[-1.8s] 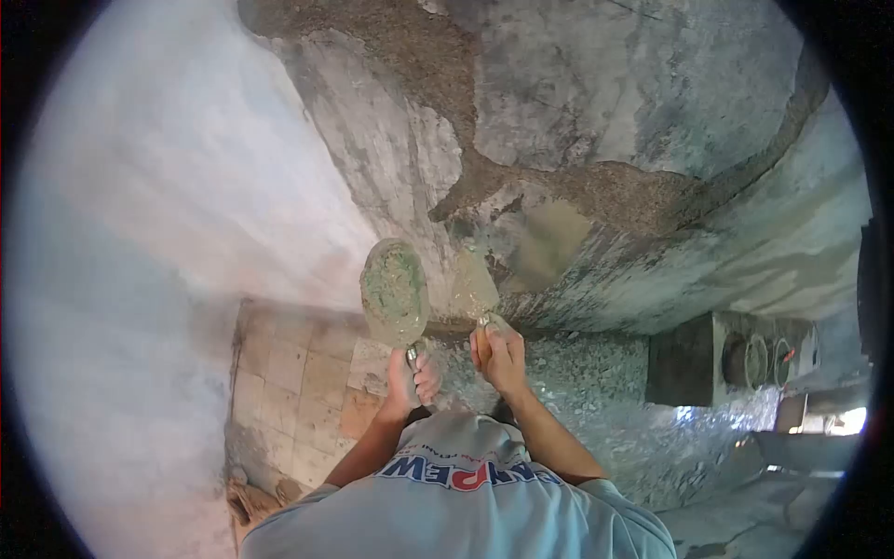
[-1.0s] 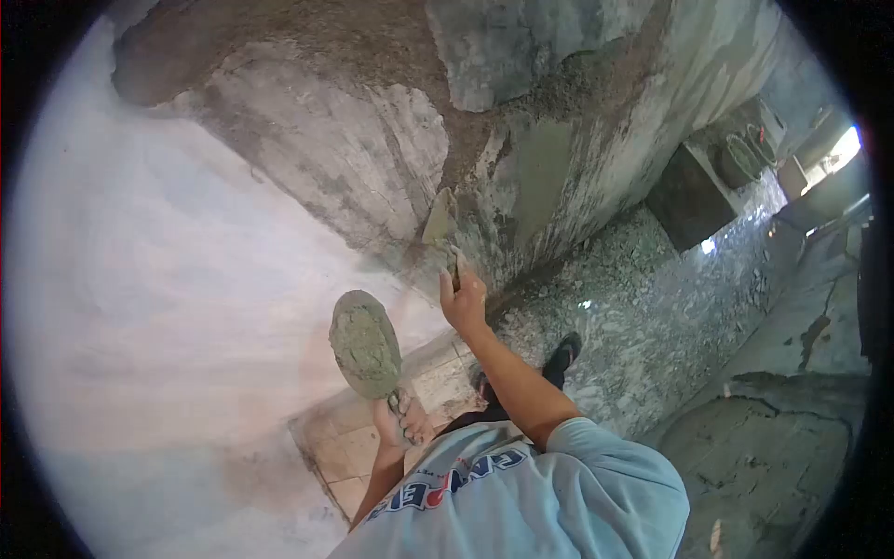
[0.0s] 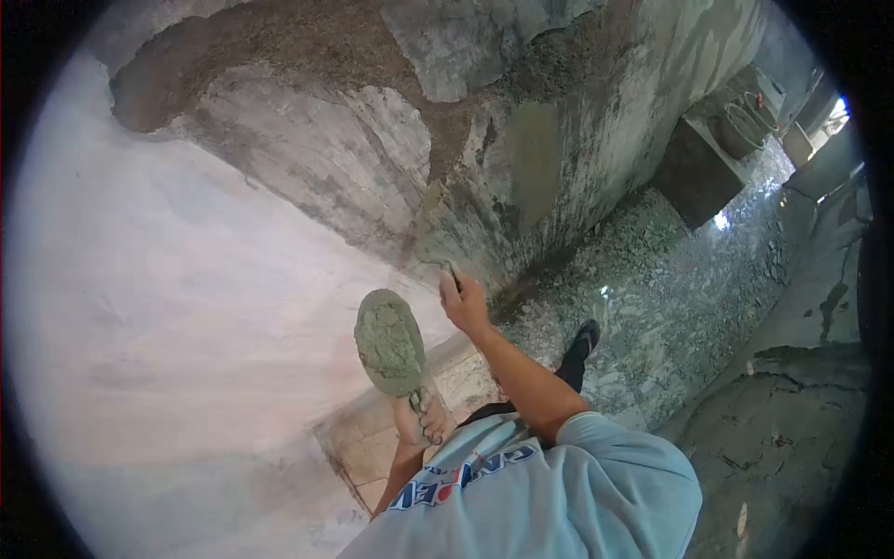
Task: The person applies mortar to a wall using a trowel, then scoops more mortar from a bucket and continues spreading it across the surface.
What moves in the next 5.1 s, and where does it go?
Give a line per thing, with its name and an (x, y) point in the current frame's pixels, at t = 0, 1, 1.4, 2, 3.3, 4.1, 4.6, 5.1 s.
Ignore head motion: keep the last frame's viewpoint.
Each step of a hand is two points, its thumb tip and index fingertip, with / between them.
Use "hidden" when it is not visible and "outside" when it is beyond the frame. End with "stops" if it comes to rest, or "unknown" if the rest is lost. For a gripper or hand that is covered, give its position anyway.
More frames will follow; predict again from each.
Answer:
large oval trowel loaded with mortar: (393, 349) (399, 345) (397, 347) (401, 346) (394, 345) (396, 342) (398, 338) (440, 290)
small pointed trowel: (429, 240) (454, 225) (443, 234) (436, 227) (437, 228) (433, 250) (433, 247) (487, 291)
left hand: (399, 381)/(420, 410) (404, 375)/(425, 401) (402, 377)/(423, 402) (406, 377)/(427, 402) (400, 377)/(423, 402) (404, 378)/(422, 401) (405, 374)/(424, 398) (436, 333)/(455, 360)
right hand: (445, 275)/(442, 275) (467, 256)/(471, 241) (454, 270)/(460, 254) (449, 262)/(453, 249) (447, 264)/(452, 249) (450, 274)/(441, 265) (448, 268)/(442, 268) (482, 323)/(485, 326)

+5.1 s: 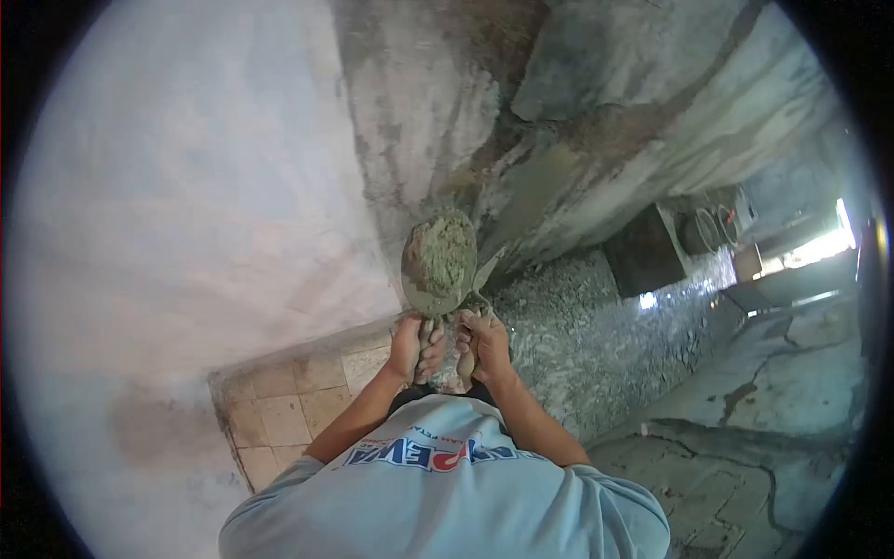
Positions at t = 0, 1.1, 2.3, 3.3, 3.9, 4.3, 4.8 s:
large oval trowel loaded with mortar: (439, 270) (614, 231) (688, 228) (671, 229) (558, 237) (483, 281) (434, 279)
small pointed trowel: (481, 285) (640, 300) (696, 298) (685, 295) (607, 295) (572, 260) (525, 263)
left hand: (421, 308)/(431, 339) (627, 286)/(615, 291) unknown
right hand: (468, 312)/(468, 315) (626, 322)/(613, 309) (682, 315)/(667, 297) (669, 318)/(653, 302) (595, 320)/(583, 326) (589, 298)/(582, 282) (550, 284)/(550, 270)

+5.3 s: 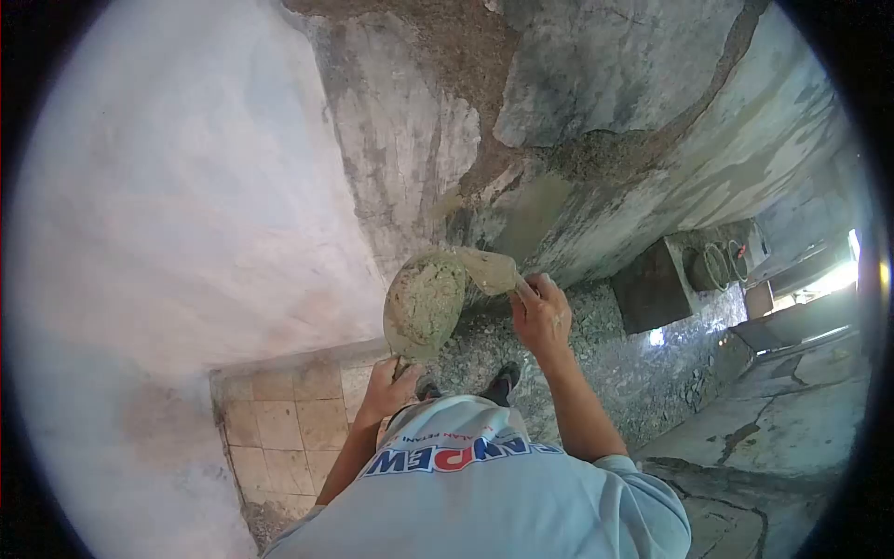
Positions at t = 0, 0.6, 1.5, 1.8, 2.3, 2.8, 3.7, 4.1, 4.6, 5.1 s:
large oval trowel loaded with mortar: (422, 313) (419, 318) (394, 318) (390, 311) (390, 319) (379, 326) (391, 321) (382, 322) (383, 323) (375, 325)
small pointed trowel: (496, 274) (480, 276) (492, 184) (501, 176) (519, 181) (482, 215) (474, 224) (452, 230) (443, 231) (477, 227)
left hand: (418, 366)/(413, 373) (419, 374)/(413, 381) (400, 373)/(396, 381) (397, 367)/(392, 378) (398, 376)/(392, 385) (387, 383)/(382, 391) (398, 378)/(391, 388) (390, 379)/(385, 389) (388, 378)/(381, 390) (383, 382)/(377, 392)
right hand: (517, 294)/(516, 279) (491, 308)/(494, 293) (516, 202)/(526, 195) (521, 191)/(532, 186) (548, 204)/(556, 204) (487, 242)/(490, 247) (481, 250)/(474, 261) (456, 256)/(456, 262) (446, 255)/(443, 266) (474, 248)/(463, 256)

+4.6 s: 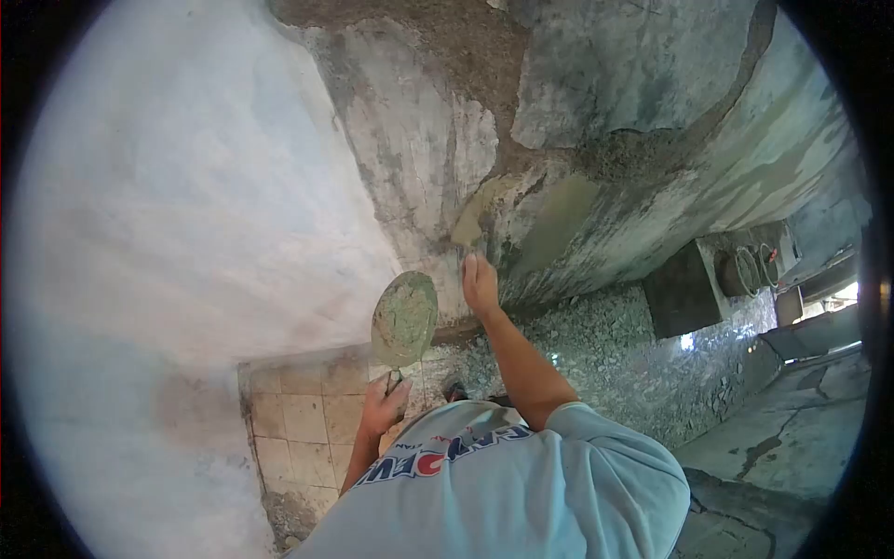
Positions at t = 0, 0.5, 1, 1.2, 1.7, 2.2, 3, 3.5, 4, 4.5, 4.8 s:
large oval trowel loaded with mortar: (404, 326) (396, 328) (372, 343) (363, 343) (384, 331) (376, 328) (368, 328) (392, 326) (377, 336) (379, 340) (388, 337)
small pointed trowel: (467, 233) (499, 230) (460, 215) (458, 217) (473, 201) (478, 216) (469, 209) (488, 198) (464, 222) (456, 271) (504, 198)
left hand: (407, 381)/(399, 392) (401, 384)/(396, 394) (383, 396)/(378, 410) (378, 397)/(373, 411) (391, 386)/(386, 397) (384, 385)/(378, 397) (379, 384)/(377, 392) (397, 384)/(392, 393) (385, 389)/(380, 401) (388, 393)/(385, 406) (392, 393)/(388, 404)
right hand: (469, 258)/(467, 268) (496, 252)/(485, 260) (456, 236)/(446, 245) (455, 237)/(446, 250) (469, 225)/(460, 235) (479, 242)/(472, 250) (465, 234)/(458, 246) (487, 226)/(482, 239) (464, 243)/(463, 250) (456, 285)/(460, 287) (503, 230)/(492, 243)

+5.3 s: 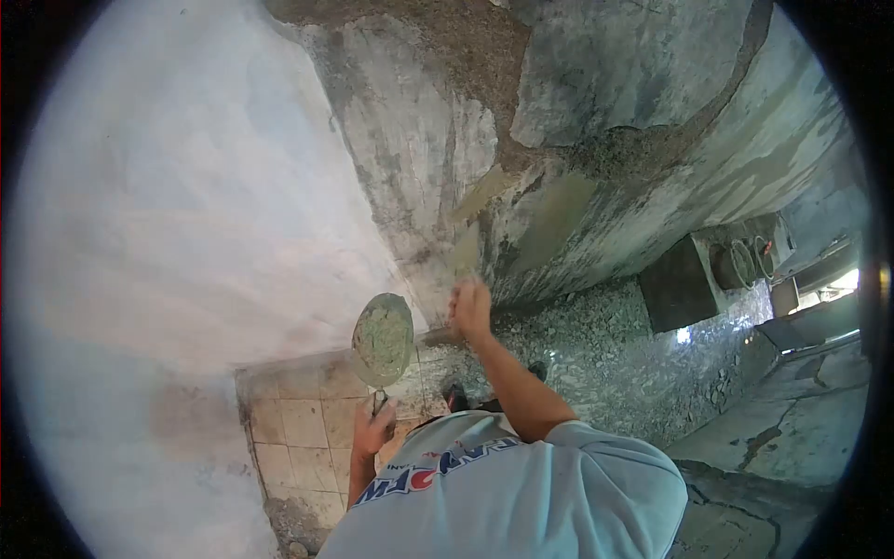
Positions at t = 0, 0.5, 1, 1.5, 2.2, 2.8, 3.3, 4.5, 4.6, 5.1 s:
large oval trowel loaded with mortar: (383, 345) (383, 348) (388, 347) (387, 345) (377, 347) (380, 350) (380, 356) (382, 349) (387, 346) (402, 345)
small pointed trowel: (465, 257) (441, 255) (463, 218) (496, 198) (486, 235) (446, 270) (462, 226) (506, 211) (504, 195) (517, 207)
right hand: (463, 279)/(456, 291) (440, 276)/(437, 290) (460, 241)/(455, 251) (497, 226)/(495, 234) (482, 260)/(476, 273) (449, 290)/(442, 299) (459, 248)/(456, 255) (501, 236)/(502, 238) (502, 221)/(505, 225) (512, 234)/(504, 240)

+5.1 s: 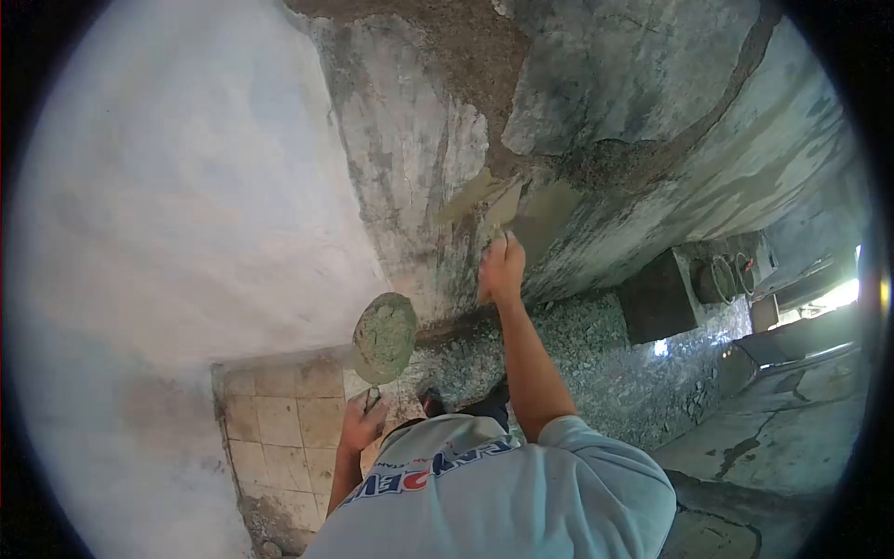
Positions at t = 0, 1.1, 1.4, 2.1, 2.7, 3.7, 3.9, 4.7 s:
large oval trowel loaded with mortar: (383, 344) (449, 335) (467, 326) (485, 315) (480, 318) (482, 314) (473, 321) (455, 321)
small pointed trowel: (503, 212) (500, 272) (558, 276) (555, 276) (546, 288) (535, 251) (536, 226) (512, 202)
left hand: (386, 401)/(381, 409) (465, 392)/(456, 404) (478, 378)/(478, 392) (486, 366)/(489, 374) (484, 368)/(491, 380) (486, 368)/(491, 376) (480, 376)/(480, 383) (475, 381)/(470, 381)
right hand: (496, 238)/(488, 245) (502, 294)/(506, 294) (566, 301)/(566, 291) (579, 304)/(582, 294) (571, 298)/(569, 284) (554, 278)/(555, 266) (544, 249)/(544, 234) (526, 230)/(523, 224)

